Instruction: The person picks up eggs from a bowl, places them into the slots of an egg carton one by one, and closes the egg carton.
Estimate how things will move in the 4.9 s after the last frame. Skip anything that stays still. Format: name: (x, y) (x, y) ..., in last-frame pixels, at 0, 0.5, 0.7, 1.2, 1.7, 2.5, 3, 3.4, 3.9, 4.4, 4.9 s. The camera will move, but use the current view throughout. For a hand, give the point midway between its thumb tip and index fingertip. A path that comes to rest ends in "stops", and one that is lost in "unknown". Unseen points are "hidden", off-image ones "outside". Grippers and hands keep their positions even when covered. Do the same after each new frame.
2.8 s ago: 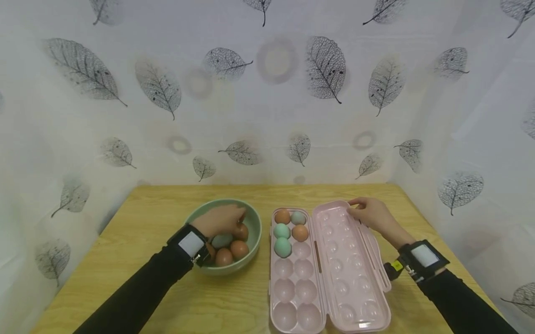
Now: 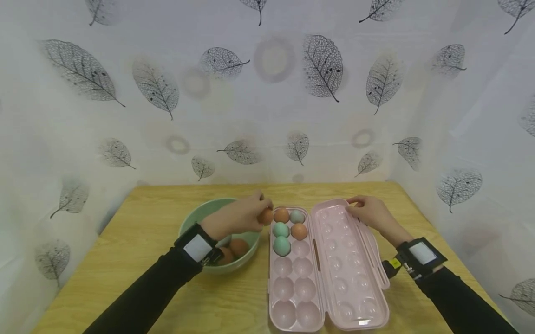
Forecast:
brown egg: (265, 217) (292, 225) (297, 231) (300, 246) stops
brown egg: (238, 247) (238, 247) (238, 247) (238, 247) (238, 247) (238, 247) (240, 249) (240, 249) (243, 246) (248, 233) (254, 223)
left hand: (267, 220) (296, 229) (301, 235) (303, 246) (303, 246) (256, 229) (242, 250) (242, 254) (247, 246) (253, 237) (257, 228)

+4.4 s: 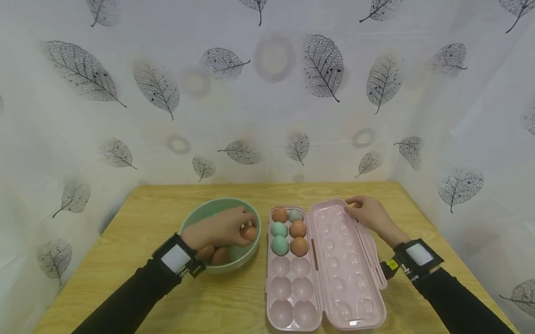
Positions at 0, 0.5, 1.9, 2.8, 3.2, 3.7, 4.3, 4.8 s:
brown egg: (248, 233) (255, 223) (281, 266) stops
left hand: (253, 236) (257, 228) (281, 266) (280, 266) (267, 239) (231, 230) (225, 243) (228, 242)

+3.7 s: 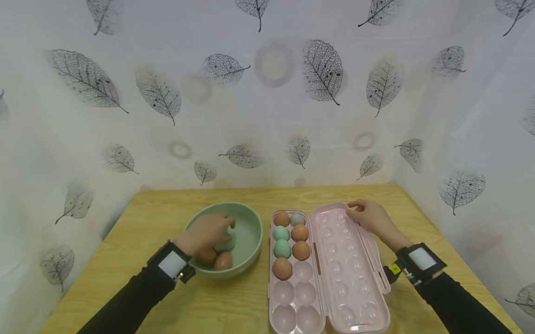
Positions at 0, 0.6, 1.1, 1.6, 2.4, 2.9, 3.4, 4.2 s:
gray egg: (226, 244) (228, 244) (230, 242) (233, 236) (252, 224) (278, 240) (300, 255) (304, 270)
left hand: (232, 234) (226, 247) (229, 246) (237, 240) (258, 227) (284, 240) (304, 259) (308, 273)

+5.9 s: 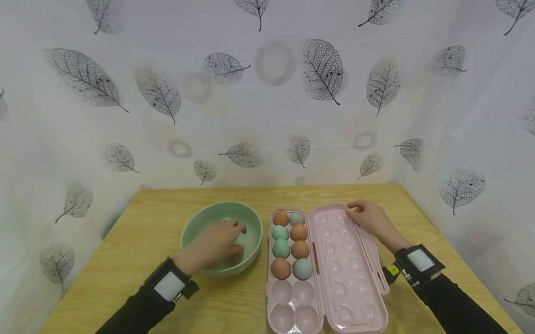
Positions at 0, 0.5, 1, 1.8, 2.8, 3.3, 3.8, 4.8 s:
brown egg: (234, 252) (236, 250) (239, 249) (245, 242) (275, 267) (283, 289) stops
left hand: (245, 241) (237, 251) (242, 252) (250, 244) (276, 272) (283, 291) (283, 292) (282, 280)

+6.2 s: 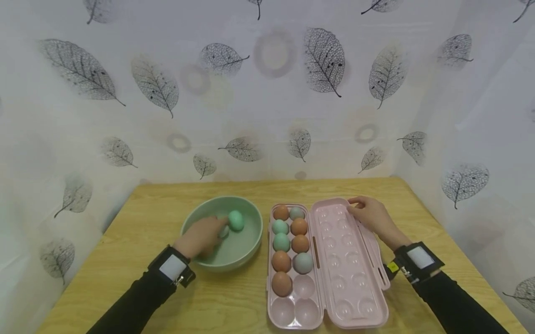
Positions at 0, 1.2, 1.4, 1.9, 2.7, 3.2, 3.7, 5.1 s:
gray egg: (222, 231) (224, 224) (226, 222) (235, 224) (273, 239) (293, 257) (299, 272) (305, 285)
left hand: (223, 234) (227, 225) (230, 225) (239, 226) (278, 243) (294, 261) (301, 276) (306, 285)

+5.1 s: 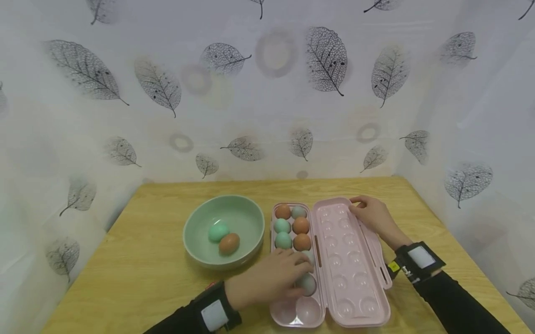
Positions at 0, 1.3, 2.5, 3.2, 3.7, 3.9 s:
brown egg: (229, 244) (234, 243) (240, 233) (265, 252) (277, 274) (282, 282)
left hand: (308, 283) (232, 244) (242, 235) (268, 255) (280, 279) (281, 286)

